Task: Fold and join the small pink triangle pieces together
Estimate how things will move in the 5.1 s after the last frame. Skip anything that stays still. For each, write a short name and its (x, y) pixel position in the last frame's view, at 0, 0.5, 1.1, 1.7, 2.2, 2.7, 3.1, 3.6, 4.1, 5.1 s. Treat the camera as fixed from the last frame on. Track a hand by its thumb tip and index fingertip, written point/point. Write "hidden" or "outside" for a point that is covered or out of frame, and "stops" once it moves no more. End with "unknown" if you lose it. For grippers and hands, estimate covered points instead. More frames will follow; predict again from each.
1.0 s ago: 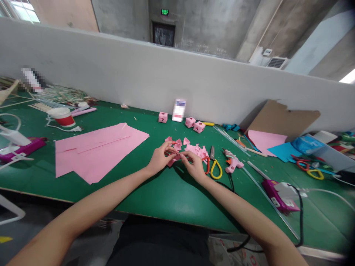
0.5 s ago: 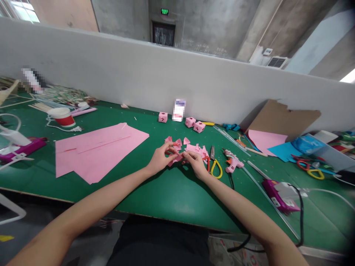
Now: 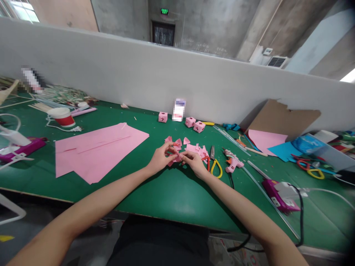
right hand: (180, 156)/(179, 157) (177, 159)/(177, 158) (177, 160)/(179, 161) (176, 160)/(178, 164) (176, 161)/(177, 163) (176, 160)/(177, 163) (179, 158)/(181, 162) (177, 159)/(178, 161) (177, 157)/(178, 161) (176, 159)/(177, 156)

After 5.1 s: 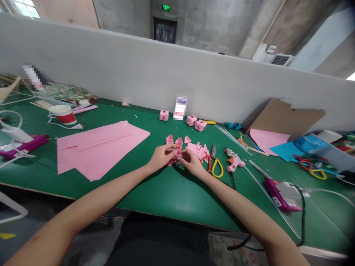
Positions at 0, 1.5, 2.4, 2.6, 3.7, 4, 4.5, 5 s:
left hand: (178, 152)/(179, 148) (180, 156)/(180, 148) (180, 156)/(180, 145) (178, 154)/(178, 143) (177, 157)/(180, 146) (172, 151)/(174, 141) (178, 151)/(178, 145) (181, 155)/(180, 145)
right hand: (177, 158)/(178, 155) (178, 157)/(179, 159) (182, 158)/(182, 159) (183, 156)/(185, 158) (180, 158)/(180, 160) (183, 156)/(186, 159) (182, 154)/(182, 152) (181, 155)/(181, 157)

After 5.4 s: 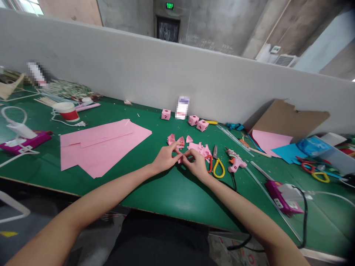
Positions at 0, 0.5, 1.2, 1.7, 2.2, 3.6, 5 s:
left hand: (181, 155)/(183, 145) (177, 148)/(178, 141) (180, 155)/(183, 147) (173, 149)/(176, 142) (181, 153)/(182, 146) (181, 155)/(183, 146) (175, 151)/(177, 141)

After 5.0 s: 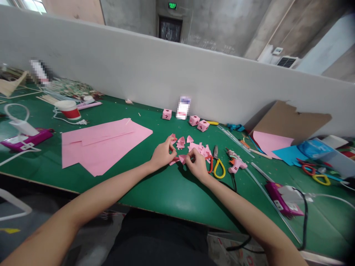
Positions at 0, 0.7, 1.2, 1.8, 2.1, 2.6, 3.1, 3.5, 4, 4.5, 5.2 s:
small folded pink paper piece: (183, 159) (181, 154) (181, 158) (182, 158) (182, 158) (181, 158) (181, 150) (191, 146) stops
larger folded pink paper triangle: (174, 161) (174, 161) (174, 161) (174, 161) (174, 161) (174, 161) (174, 161) (174, 161) (174, 161) (176, 159) (179, 153)
left hand: (175, 151)/(177, 141) (180, 149)/(179, 142) (181, 155)/(184, 146) (181, 154)/(183, 147) (182, 155)/(184, 147) (180, 154)/(182, 146) (175, 145)/(174, 135) (172, 146)/(173, 135) (172, 147)/(173, 136) (174, 157)/(182, 147) (180, 148)/(178, 142)
right hand: (187, 157)/(188, 159) (184, 155)/(183, 157) (182, 158)/(183, 163) (182, 157)/(185, 164) (182, 158)/(185, 165) (180, 159)/(183, 164) (185, 152)/(186, 158) (194, 146)/(194, 150) (195, 146)/(195, 150) (182, 157)/(184, 155) (186, 155)/(183, 156)

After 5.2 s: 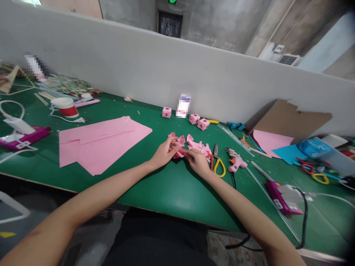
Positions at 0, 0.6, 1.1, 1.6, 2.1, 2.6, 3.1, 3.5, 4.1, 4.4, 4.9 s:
larger folded pink paper triangle: (179, 152) (179, 149) (180, 150) (183, 148) (182, 148) (182, 147) (180, 146) (182, 144) (178, 151) stops
left hand: (180, 147)/(178, 140) (171, 148)/(175, 139) (173, 150)/(178, 142) (176, 151)/(178, 141) (180, 154)/(179, 144) (180, 153)/(179, 146) (173, 150)/(177, 143) (177, 149)/(176, 139) (179, 149)/(177, 140) (180, 150)/(178, 141) (181, 154)/(181, 149)
right hand: (186, 154)/(183, 155) (187, 153)/(183, 152) (187, 152)/(185, 151) (194, 150)/(189, 149) (185, 156)/(184, 147) (186, 155)/(184, 146) (186, 152)/(185, 146) (189, 151)/(186, 148) (180, 162)/(177, 153) (178, 165)/(177, 154) (184, 157)/(183, 155)

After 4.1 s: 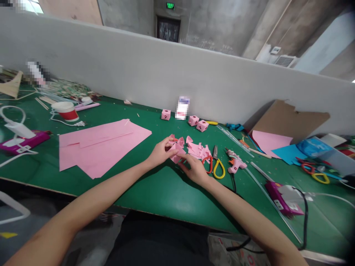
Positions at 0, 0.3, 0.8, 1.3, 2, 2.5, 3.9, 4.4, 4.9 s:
left hand: (178, 151)/(177, 142) (179, 152)/(178, 143) (180, 155)/(180, 151) (184, 160)/(184, 154) (181, 159)/(182, 150) (182, 159)/(181, 147) (183, 159)/(181, 148) (183, 159)/(182, 149) (181, 162)/(182, 148)
right hand: (180, 164)/(177, 155) (178, 167)/(176, 156) (183, 158)/(182, 157) (185, 155)/(184, 155) (184, 154)/(185, 151) (183, 155)/(183, 156) stops

